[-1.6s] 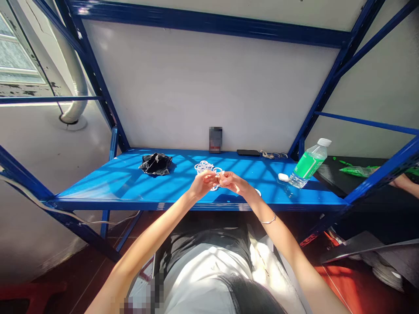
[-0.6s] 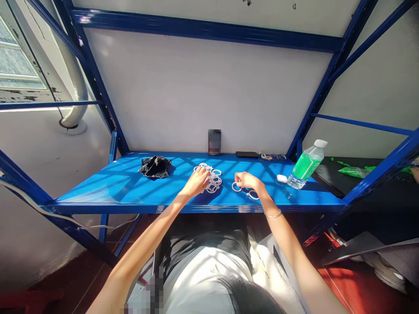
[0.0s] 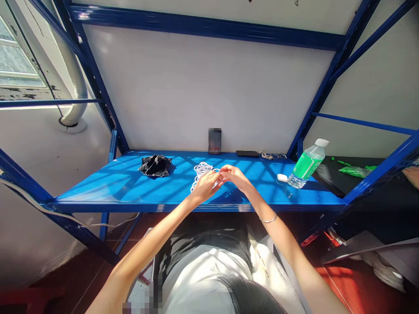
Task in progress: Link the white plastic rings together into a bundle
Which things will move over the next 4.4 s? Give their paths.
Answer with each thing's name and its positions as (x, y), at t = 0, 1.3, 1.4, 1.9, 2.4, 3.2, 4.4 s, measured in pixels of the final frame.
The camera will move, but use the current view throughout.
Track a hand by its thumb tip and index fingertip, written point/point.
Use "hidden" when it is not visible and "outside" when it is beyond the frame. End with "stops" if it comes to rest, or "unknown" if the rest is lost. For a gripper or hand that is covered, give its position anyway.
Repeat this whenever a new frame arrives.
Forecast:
white plastic ring: (255, 194) (255, 194) (255, 194) (255, 194) (250, 189) (222, 177) (219, 174)
left hand: (223, 182)/(223, 180) (221, 173)/(224, 185) (219, 170)/(219, 186) (218, 176)/(217, 183) (210, 179)/(215, 176) (219, 179)/(221, 173) (222, 173)/(222, 180)
right hand: (219, 173)/(220, 173) (223, 173)/(230, 185) (224, 171)/(231, 184) (230, 173)/(229, 172) (242, 188)/(241, 184) (223, 179)/(220, 172) (220, 172)/(221, 179)

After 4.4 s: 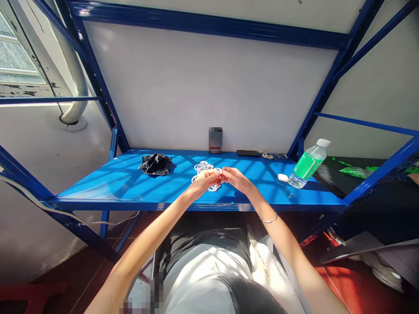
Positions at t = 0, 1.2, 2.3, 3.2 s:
pile of white plastic rings: (206, 172) (206, 172) (207, 176) (234, 180)
left hand: (223, 172)/(223, 180) (218, 167)/(216, 179) (202, 179)/(196, 167) (227, 184)/(218, 173)
right hand: (221, 171)/(222, 179) (221, 165)/(225, 176) (214, 170)/(212, 165) (221, 172)/(219, 169)

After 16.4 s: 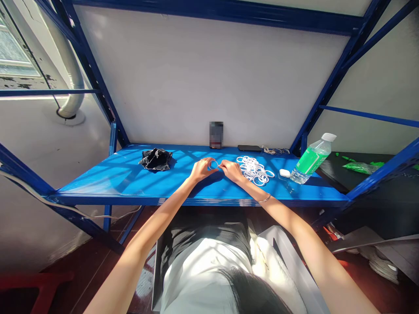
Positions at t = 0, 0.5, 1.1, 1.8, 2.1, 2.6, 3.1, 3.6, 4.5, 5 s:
white plastic ring: (213, 164) (209, 164) (203, 166) (202, 166) (201, 166) (199, 165) (198, 165) hidden hidden hidden
white plastic ring: hidden hidden hidden hidden (231, 156) (222, 165) (219, 167) (217, 165) stops
left hand: (217, 169)/(215, 161) (212, 166)/(209, 162) (206, 166)/(201, 164) (204, 165)/(200, 165) (209, 165)/(208, 161) (215, 167)/(216, 163) (217, 168)/(217, 168) (218, 165)/(215, 168) (217, 167)/(216, 162) (217, 169)/(217, 158)
right hand: (220, 166)/(220, 168) (224, 165)/(224, 160) (232, 165)/(233, 162) (238, 162)/(232, 157) (232, 157)/(227, 152) (222, 160)/(220, 158) (219, 163)/(218, 161) (217, 168)/(217, 165) (220, 165)/(217, 165) (220, 165)/(217, 168)

